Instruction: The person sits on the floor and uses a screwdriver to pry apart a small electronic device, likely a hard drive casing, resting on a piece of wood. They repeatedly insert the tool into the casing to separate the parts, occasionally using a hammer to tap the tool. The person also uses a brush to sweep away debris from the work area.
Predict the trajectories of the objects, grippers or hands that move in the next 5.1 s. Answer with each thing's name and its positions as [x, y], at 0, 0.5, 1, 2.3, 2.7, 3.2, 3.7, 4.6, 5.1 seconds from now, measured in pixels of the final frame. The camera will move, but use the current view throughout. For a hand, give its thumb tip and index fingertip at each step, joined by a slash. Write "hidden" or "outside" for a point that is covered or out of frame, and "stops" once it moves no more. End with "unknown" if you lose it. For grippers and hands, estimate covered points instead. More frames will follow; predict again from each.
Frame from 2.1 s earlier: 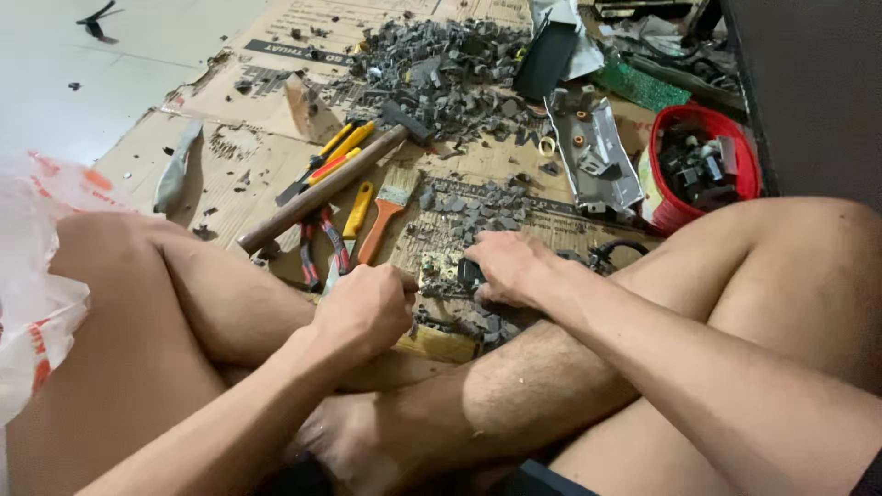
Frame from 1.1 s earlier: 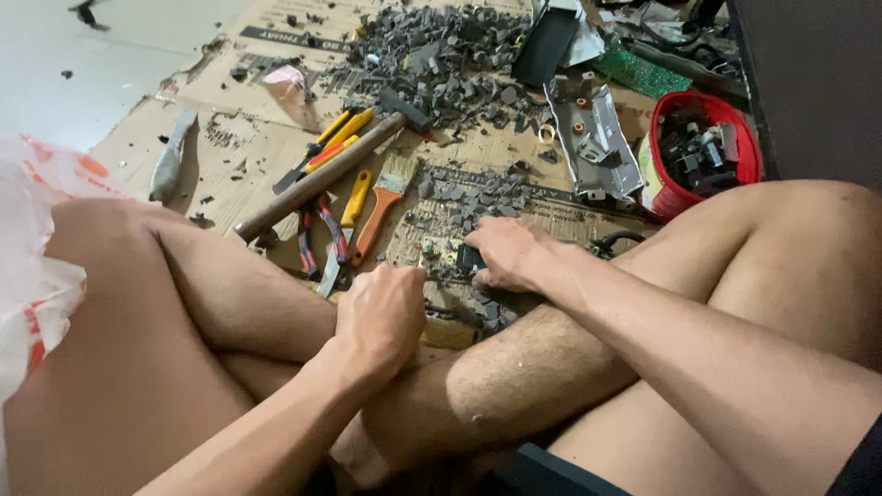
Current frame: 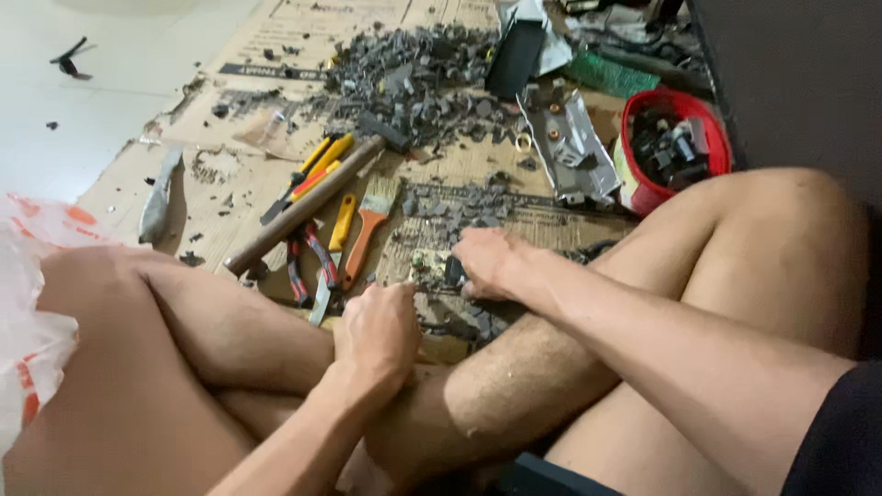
circuit board with black and yellow components: [471, 271] [474, 276] [467, 272] [487, 221] [487, 222] [490, 234] [488, 252] [489, 247] [494, 243]
yellow-handled screwdriver: [415, 288] [415, 288] [402, 293] hidden hidden [391, 289] [400, 277] [454, 273] [453, 271]
orange-handled paintbrush: [371, 220] [371, 220] [371, 220] [382, 222] [393, 222] [331, 212] [361, 249] stops
left hand: [400, 309]/[410, 306] [401, 304]/[415, 307] [401, 297]/[410, 293] [364, 261]/[368, 265] [379, 253]/[378, 257] [345, 274]/[314, 228] [391, 306]/[380, 294] [439, 305]/[443, 312] [442, 295]/[448, 298]
right hand: [469, 297]/[472, 273] [459, 291]/[448, 277] [448, 293]/[442, 264] [491, 269]/[511, 216] [486, 265]/[504, 215] [520, 243]/[498, 213] [469, 235]/[523, 194] [471, 260]/[500, 215] [477, 256]/[501, 209]

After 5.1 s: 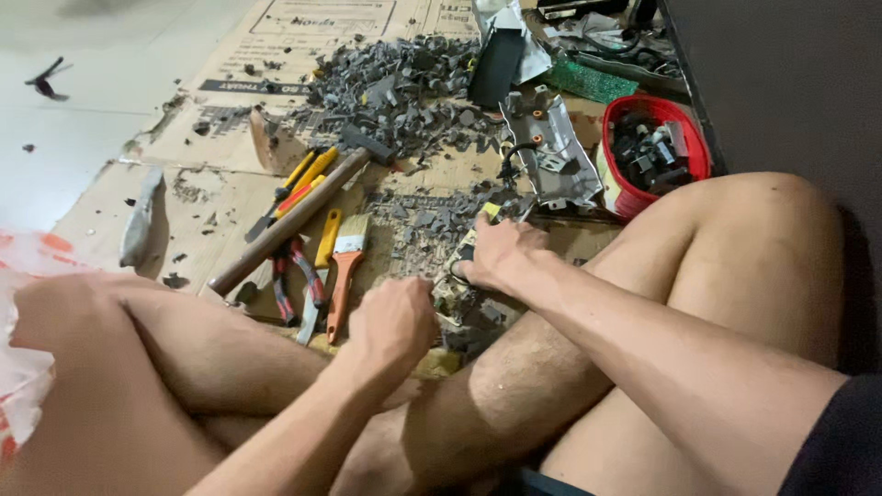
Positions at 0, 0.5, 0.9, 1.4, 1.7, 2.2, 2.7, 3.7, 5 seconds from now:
circuit board with black and yellow components: [475, 255] [471, 254] [471, 257] [465, 256] [469, 258] [465, 264] [467, 269] [468, 261] [441, 271]
yellow-handled screwdriver: [436, 284] [438, 285] [433, 294] [427, 306] [429, 311] [429, 313] [432, 313] [395, 245] [395, 245]
left hand: [423, 309]/[430, 312] [424, 323]/[421, 331] [429, 332]/[427, 335] [407, 336]/[417, 340] [407, 345]/[419, 342] [420, 334]/[422, 341] [426, 324]/[420, 344] [383, 297]/[381, 321] [398, 293]/[404, 299]
right hand: [459, 269]/[481, 220] [456, 274]/[475, 259] [456, 277]/[477, 256] [479, 244]/[482, 243] [498, 246]/[503, 238] [460, 243]/[467, 238] [453, 321]/[430, 270] [453, 316]/[414, 264] [421, 310]/[413, 246]

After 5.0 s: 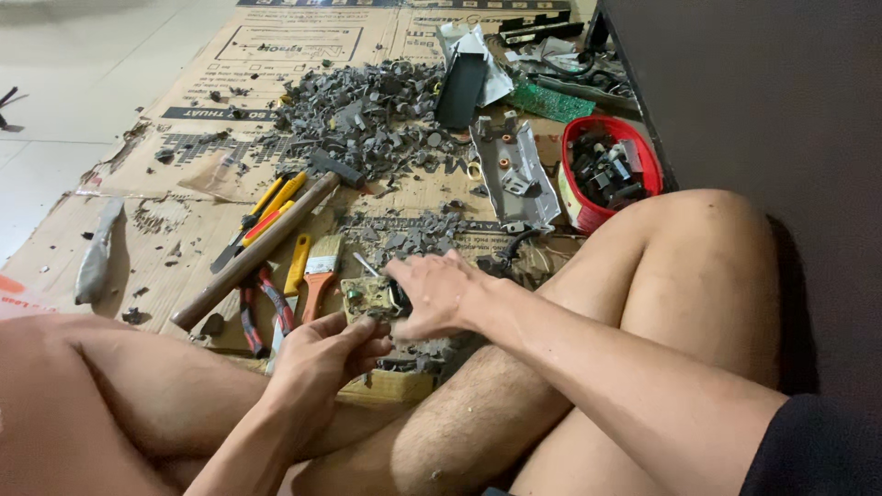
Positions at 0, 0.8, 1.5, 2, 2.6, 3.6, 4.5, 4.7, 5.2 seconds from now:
circuit board with black and yellow components: [413, 293] [427, 290] [426, 297] [418, 293] [421, 300] [417, 300] [434, 291] [433, 291] [452, 249]
left hand: [371, 318]/[378, 325] [368, 309]/[377, 325] [370, 312]/[373, 330] [372, 317]/[366, 326] [367, 322]/[371, 338] [378, 325]/[373, 335] [368, 345]/[362, 326] [378, 345]/[370, 335] [394, 352]/[387, 349]
right hand: [395, 334]/[385, 270] [416, 326]/[429, 296] [409, 331]/[434, 298] [414, 328]/[416, 287] [408, 332]/[426, 296] [413, 334]/[419, 292] [439, 306]/[433, 278] [432, 308]/[428, 279] [448, 266]/[455, 232]

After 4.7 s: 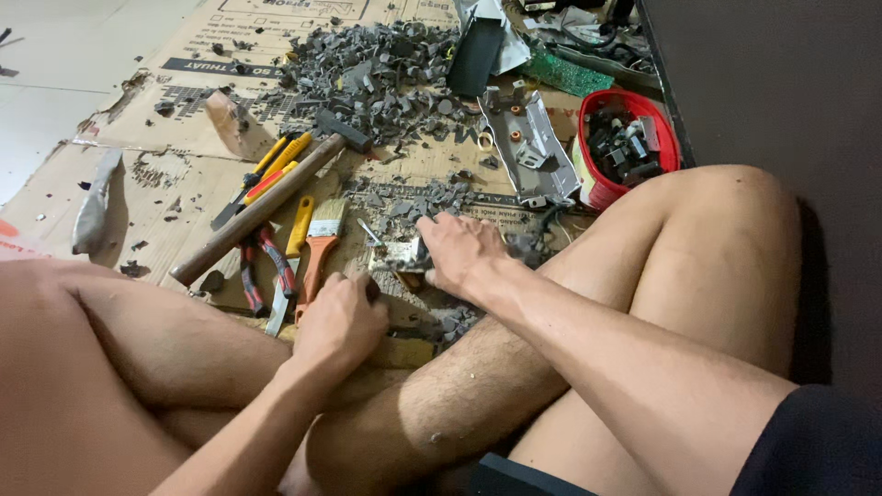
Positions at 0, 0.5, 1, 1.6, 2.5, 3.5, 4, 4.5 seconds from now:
circuit board with black and yellow components: [438, 256] [458, 215] [445, 237] [449, 266] [445, 274] [483, 250] stops
yellow-handled screwdriver: [389, 256] [389, 256] [378, 272] [365, 291] [404, 238] [383, 251] [378, 242] [358, 247]
left hand: [381, 306]/[373, 297] [397, 314]/[390, 311] [397, 325]/[390, 301] [385, 292]/[377, 309] [380, 244]/[396, 245] [390, 279]/[393, 299] [387, 274]/[389, 298] [374, 264]/[381, 280]
right hand: [436, 274]/[434, 245] [455, 231]/[464, 196] [433, 267]/[446, 221] [437, 292]/[442, 250] [439, 285]/[431, 256] [405, 278]/[389, 264] [412, 251]/[406, 273] [400, 264]/[404, 261]

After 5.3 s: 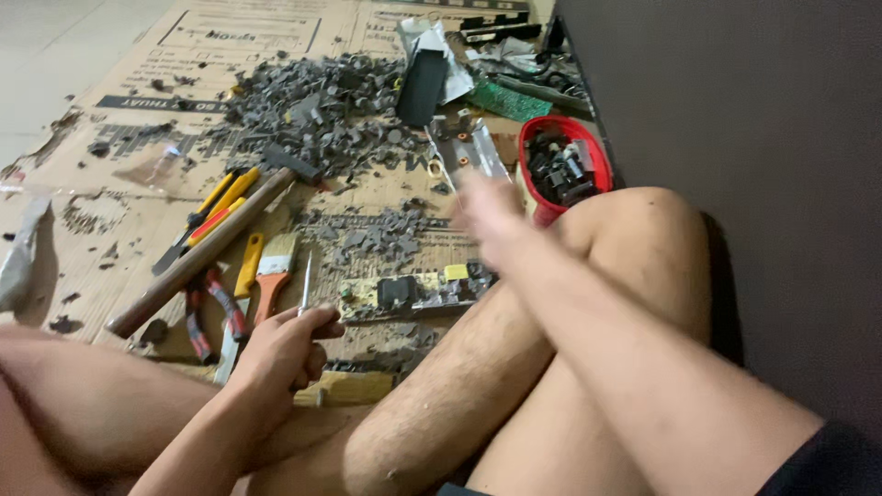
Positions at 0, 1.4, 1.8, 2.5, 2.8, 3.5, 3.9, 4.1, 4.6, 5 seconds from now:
circuit board with black and yellow components: [413, 292] [405, 295] [403, 297] [386, 303] [388, 305] [382, 308] [381, 307] [380, 307] [378, 308] [387, 298]
yellow-handled screwdriver: [305, 293] [309, 297] [316, 296] [345, 331] [344, 343] [345, 340] [355, 337] stops
left hand: [329, 303]/[331, 319] [334, 307]/[337, 336] [337, 310]/[342, 337] [338, 348]/[348, 341] [333, 362]/[344, 363] [335, 357]/[351, 362] [344, 375]/[359, 366] [337, 358]/[353, 357] [338, 343]/[351, 346] [338, 331]/[351, 328]
right hand: [461, 179]/[454, 193] [382, 310]/[392, 298] [388, 309]/[391, 294] [395, 327]/[398, 287] [384, 324]/[381, 293] [382, 324]/[376, 291] [388, 321]/[378, 289] [387, 324]/[379, 290] [382, 326]/[374, 288] [383, 322]/[381, 289]

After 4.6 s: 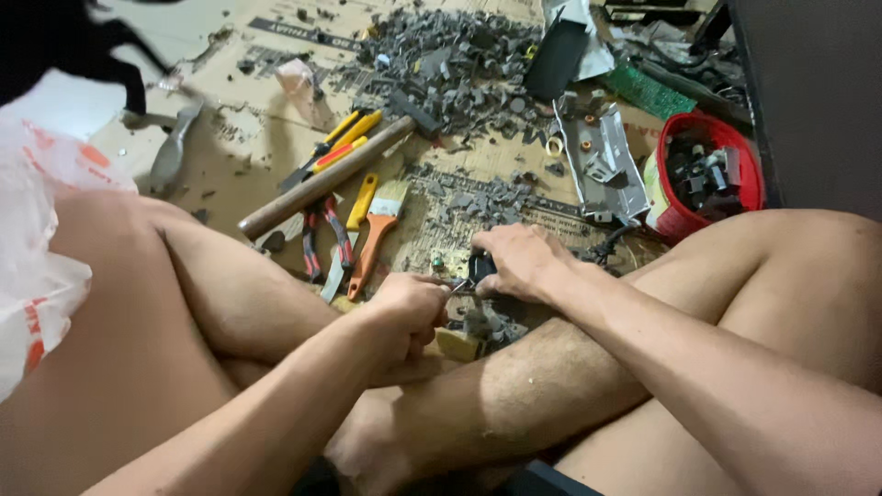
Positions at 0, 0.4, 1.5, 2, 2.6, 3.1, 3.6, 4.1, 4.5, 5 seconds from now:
yellow-handled screwdriver: [453, 289] [455, 284] [463, 284] [464, 281] [466, 277] [463, 277] [450, 283] [436, 290] [435, 292] [430, 281]
left hand: [442, 290]/[451, 296] [447, 278]/[454, 279] [443, 312]/[454, 305] [454, 274]/[458, 284] [437, 290]/[448, 298] [448, 283]/[462, 286] [437, 288]/[438, 294] [425, 297]/[420, 310] [420, 304]/[426, 315] [417, 289]/[427, 296]
right hand: [477, 286]/[475, 248] [477, 283]/[481, 251] [482, 282]/[483, 252] stops

